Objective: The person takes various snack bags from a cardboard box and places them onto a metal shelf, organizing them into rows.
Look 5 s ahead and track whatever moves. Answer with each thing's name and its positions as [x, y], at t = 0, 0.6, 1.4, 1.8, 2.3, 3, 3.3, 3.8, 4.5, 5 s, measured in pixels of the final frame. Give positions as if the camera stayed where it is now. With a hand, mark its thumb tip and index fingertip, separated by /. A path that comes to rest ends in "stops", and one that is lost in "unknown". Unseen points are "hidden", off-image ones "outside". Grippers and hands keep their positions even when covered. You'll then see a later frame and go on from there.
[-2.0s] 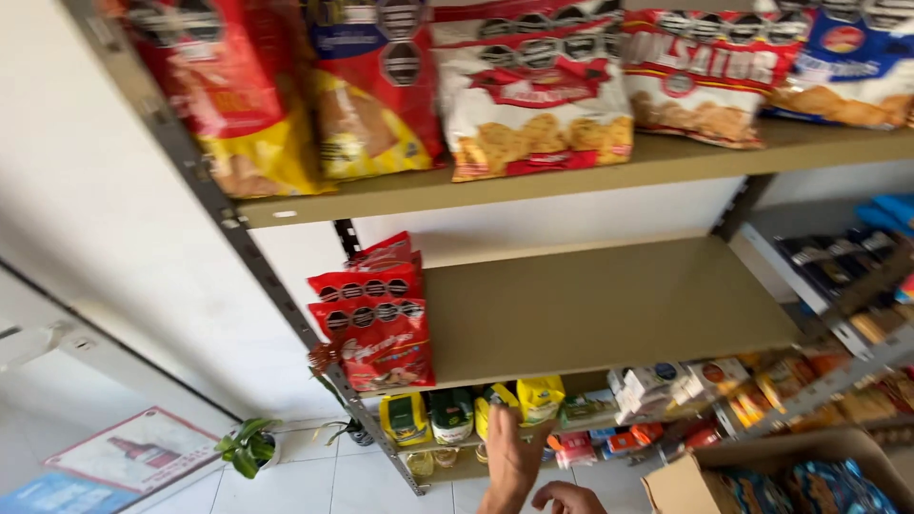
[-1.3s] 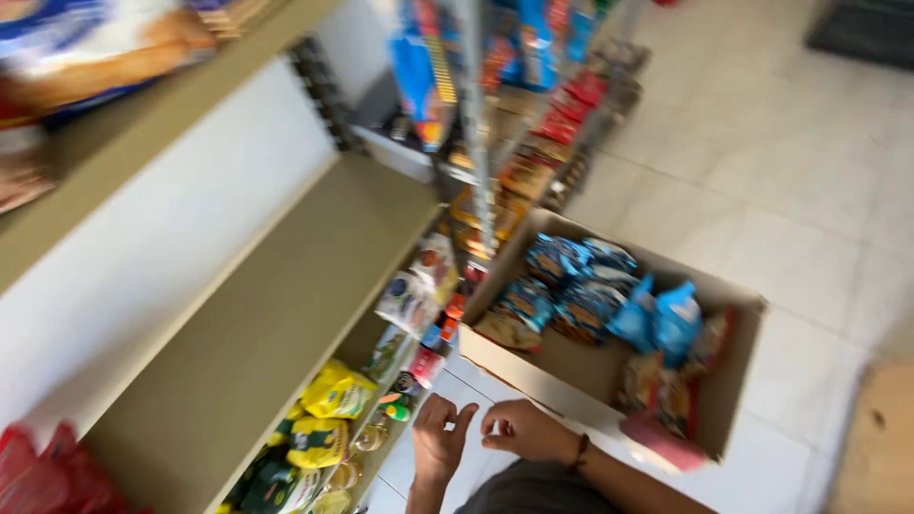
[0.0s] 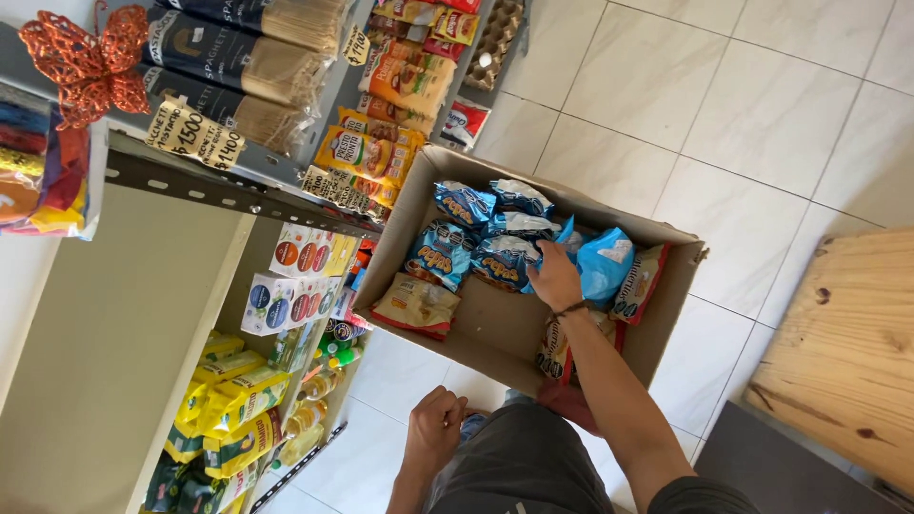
blue Pepas cookie bag: [503, 263] [482, 286] [528, 341] [501, 326] [463, 341] [250, 465] outside [14, 502] [4, 478] [5, 486]
left hand: [454, 407]/[444, 425] [469, 378]/[448, 396] [511, 398]/[508, 313] [482, 323]/[482, 329] [453, 397]/[438, 345] outside/[194, 504] outside outside outside outside
right hand: [526, 263]/[537, 240] [497, 295]/[502, 295] [554, 264]/[562, 268] [510, 329]/[534, 297] [473, 341]/[475, 323] [243, 509]/[237, 445] outside outside outside outside

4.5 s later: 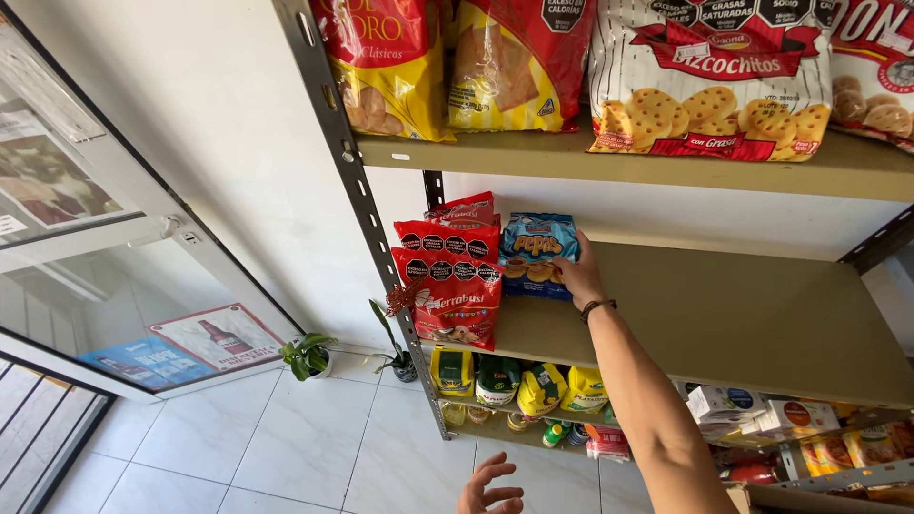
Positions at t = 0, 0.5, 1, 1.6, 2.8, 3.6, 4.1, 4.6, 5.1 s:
blue Pepas cookie bag: outside outside outside outside outside outside outside outside [660, 472]
left hand: [527, 490]/[516, 464] [525, 484]/[520, 464] [544, 479]/[543, 459] outside/[704, 507] outside outside outside outside outside/[630, 458]
right hand: [557, 253]/[577, 228] [557, 251]/[578, 240] [593, 360]/[599, 339] outside/[708, 508] outside outside outside outside [694, 508]/[672, 450]

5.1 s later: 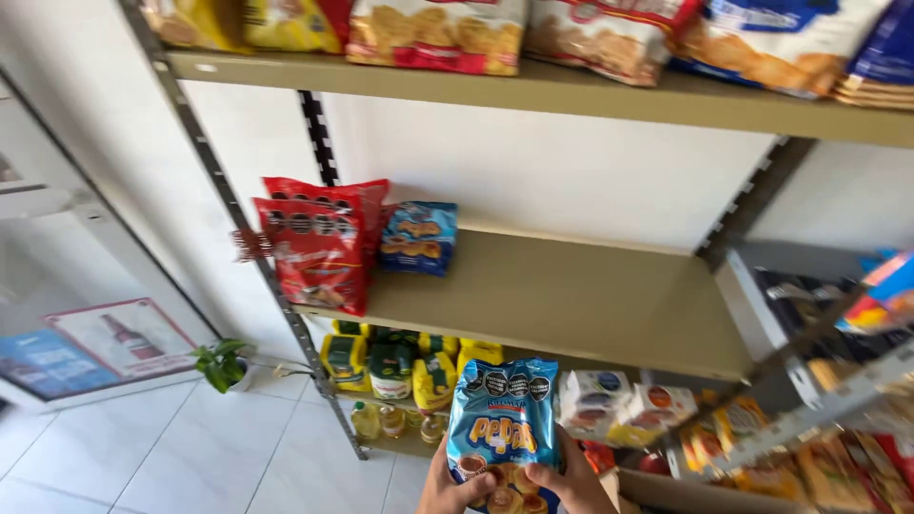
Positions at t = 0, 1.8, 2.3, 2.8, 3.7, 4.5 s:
blue Pepas cookie bag: [503, 435] [423, 224] stops
right hand: [528, 468]/[528, 424] [454, 196]/[467, 205] [433, 310]/[442, 292] [539, 491]/[525, 484] outside outside

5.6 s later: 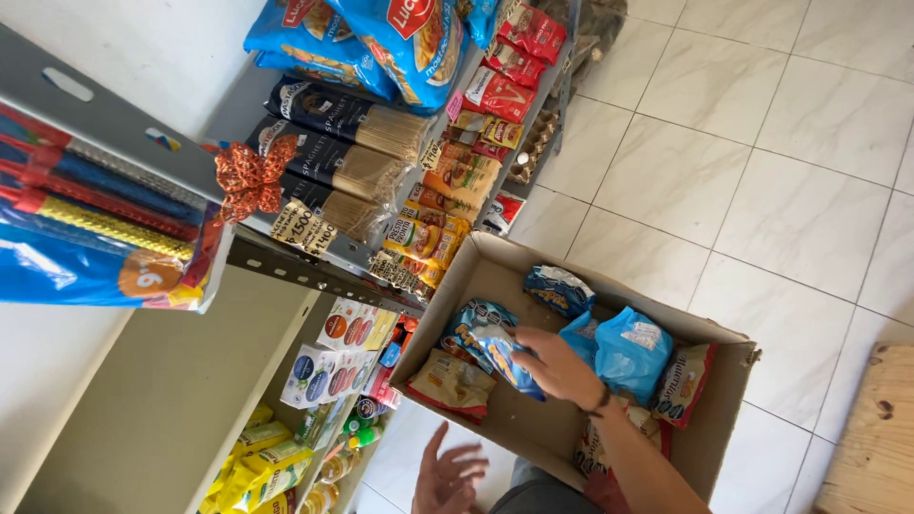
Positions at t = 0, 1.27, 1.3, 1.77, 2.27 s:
blue Pepas cookie bag: [510, 361] [523, 419] [522, 420] [467, 468] outside
left hand: [473, 472]/[447, 423] [513, 422]/[509, 405] [513, 425]/[508, 405] [448, 509]/[448, 434] outside
right hand: [512, 351]/[504, 340] [535, 411]/[541, 412] [535, 412]/[542, 413] [477, 452]/[482, 420] outside/[331, 489]

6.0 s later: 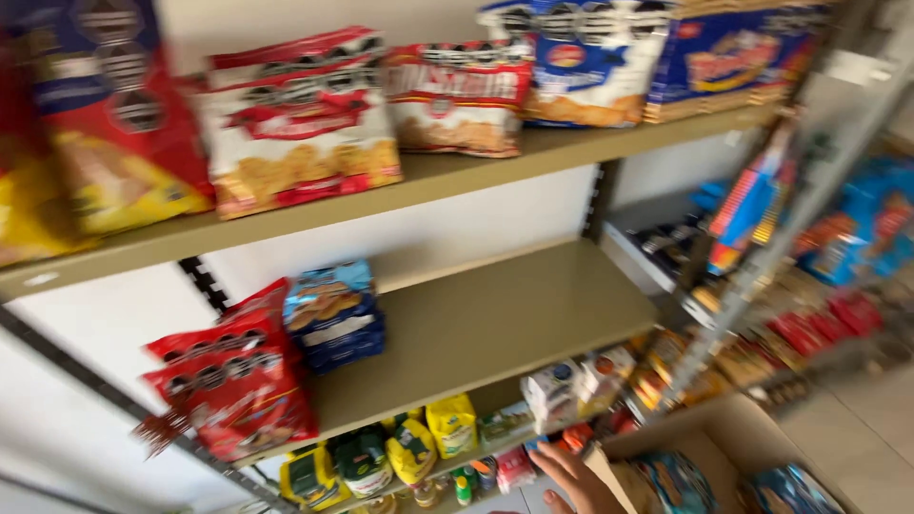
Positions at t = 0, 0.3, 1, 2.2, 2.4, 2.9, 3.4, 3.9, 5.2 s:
blue Pepas cookie bag: [793, 494] [793, 494] [793, 494] outside outside outside outside outside outside
right hand: [544, 488]/[533, 447] outside outside outside outside outside outside outside outside

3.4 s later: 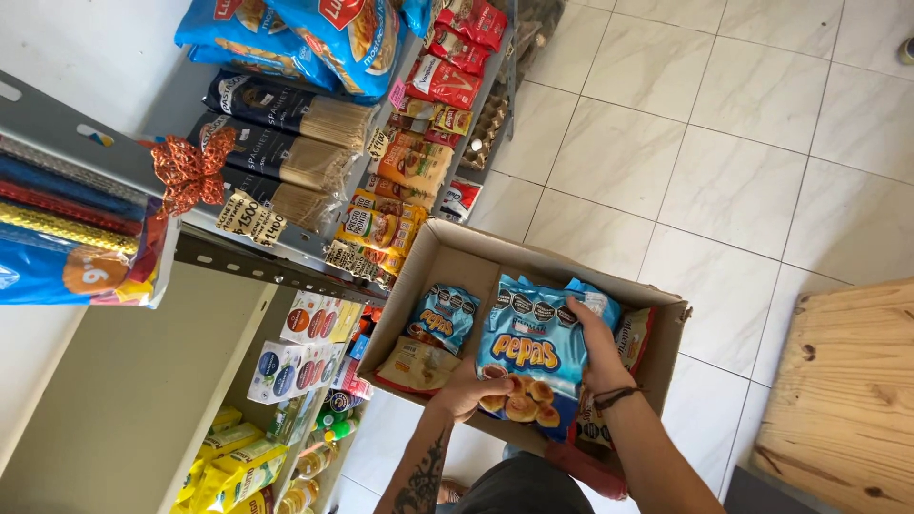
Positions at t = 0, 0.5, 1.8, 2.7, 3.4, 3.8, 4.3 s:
blue Pepas cookie bag: [531, 354] [517, 348] [469, 383] [330, 509] outside outside outside
left hand: [510, 394]/[506, 361] [519, 353]/[488, 343] [452, 389]/[430, 359] outside/[281, 507] outside outside outside
right hand: [559, 294]/[564, 305] [529, 342]/[557, 340] [483, 383]/[483, 352] [356, 495]/[355, 467] outside outside outside

